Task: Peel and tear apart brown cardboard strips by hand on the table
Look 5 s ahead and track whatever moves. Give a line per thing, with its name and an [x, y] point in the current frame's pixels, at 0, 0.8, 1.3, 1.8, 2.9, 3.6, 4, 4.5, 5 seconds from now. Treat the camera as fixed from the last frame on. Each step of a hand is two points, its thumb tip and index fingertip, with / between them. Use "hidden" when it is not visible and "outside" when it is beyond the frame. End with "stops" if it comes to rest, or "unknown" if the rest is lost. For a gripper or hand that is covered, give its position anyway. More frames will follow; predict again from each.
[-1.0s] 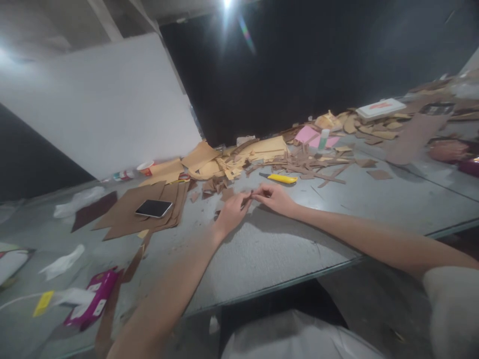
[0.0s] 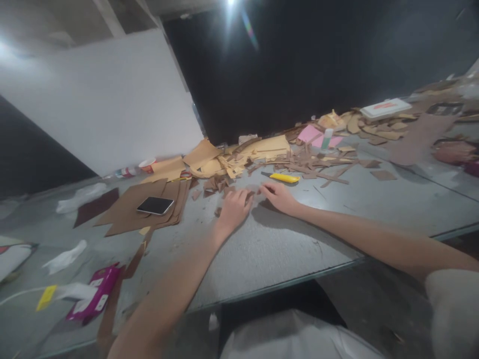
left hand: [253, 197]/[252, 195] [249, 196]/[252, 189] [249, 196]/[252, 189] [249, 198]/[252, 191] [245, 197]/[246, 189] stops
right hand: [259, 188]/[260, 197] [259, 188]/[256, 194] [260, 190]/[255, 195] [256, 195]/[252, 196] [255, 195]/[251, 197] [256, 196]/[252, 195] stops

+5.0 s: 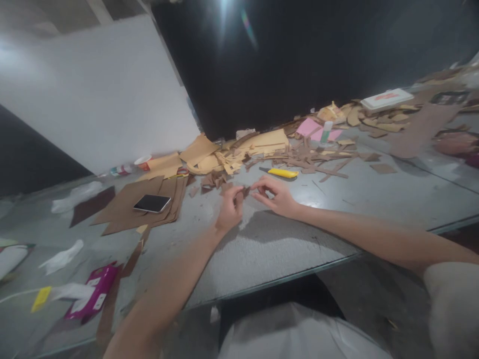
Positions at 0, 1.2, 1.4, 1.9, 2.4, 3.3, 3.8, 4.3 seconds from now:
left hand: [241, 196]/[241, 188] [244, 195]/[251, 187] [245, 195]/[250, 186] [242, 193]/[248, 185] [244, 196]/[249, 187] [245, 195]/[250, 186] [247, 195]/[251, 187] [249, 194]/[247, 184]

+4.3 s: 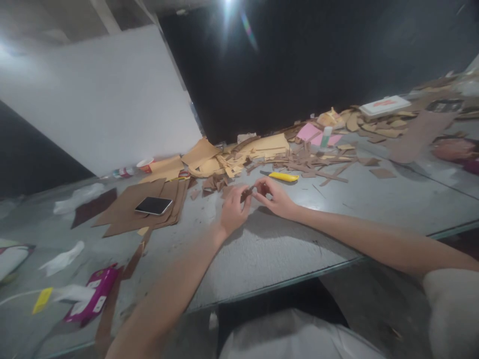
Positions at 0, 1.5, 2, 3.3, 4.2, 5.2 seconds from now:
left hand: [250, 197]/[249, 188] [242, 197]/[240, 192] [242, 197]/[241, 189] [248, 193]/[249, 182] [254, 194]/[254, 193] [255, 194]/[250, 199]
right hand: [253, 195]/[255, 189] [257, 196]/[255, 200] [257, 197]/[255, 201] [257, 193]/[254, 184] [254, 194]/[253, 196] [253, 194]/[253, 193]

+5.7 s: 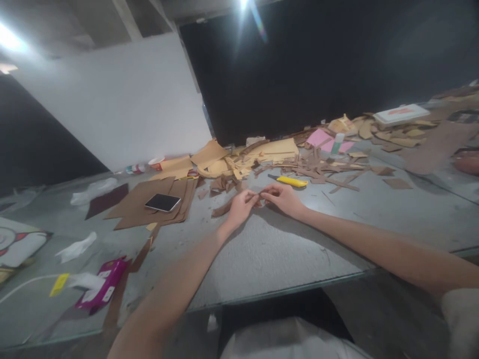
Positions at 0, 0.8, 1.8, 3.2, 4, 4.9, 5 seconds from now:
left hand: [260, 194]/[258, 199] [257, 191]/[255, 199] [260, 194]/[258, 201] [261, 197]/[256, 207] [256, 200]/[260, 197] [258, 208]/[264, 201] [258, 208]/[264, 201]
right hand: [261, 195]/[261, 195] [262, 192]/[264, 192] [262, 193]/[263, 196] [257, 200]/[263, 208] [263, 194]/[267, 197] [263, 194]/[258, 193] [263, 193]/[259, 192]

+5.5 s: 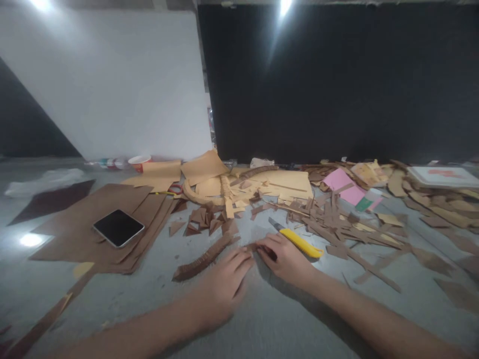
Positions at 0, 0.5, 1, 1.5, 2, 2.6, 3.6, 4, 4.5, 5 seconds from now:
left hand: [242, 279]/[259, 262] [240, 281]/[259, 262] [244, 281]/[259, 259] [241, 274]/[258, 255] [245, 273]/[257, 252] [246, 272]/[259, 256] [243, 269]/[257, 253] stops
right hand: [261, 249]/[253, 249] [266, 252]/[253, 250] [262, 258]/[251, 252] [263, 260]/[256, 257] [266, 258]/[255, 252] [266, 257]/[264, 261] [258, 263]/[257, 258] [259, 261]/[256, 257] stops

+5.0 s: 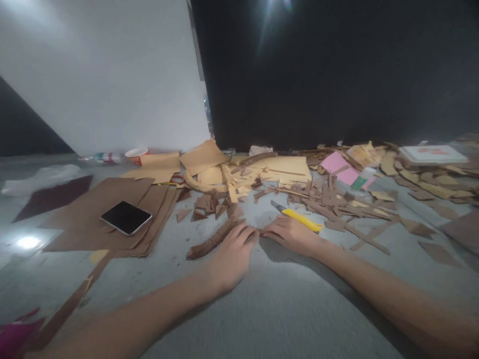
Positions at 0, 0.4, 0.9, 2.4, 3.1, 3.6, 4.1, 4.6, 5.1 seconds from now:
right hand: [264, 235]/[264, 236] [264, 234]/[267, 236] [264, 233]/[267, 235] [267, 236]/[268, 241] [270, 236]/[274, 244] [271, 232]/[278, 243] [268, 232]/[268, 236] [266, 232]/[265, 234] [267, 230]/[264, 234]

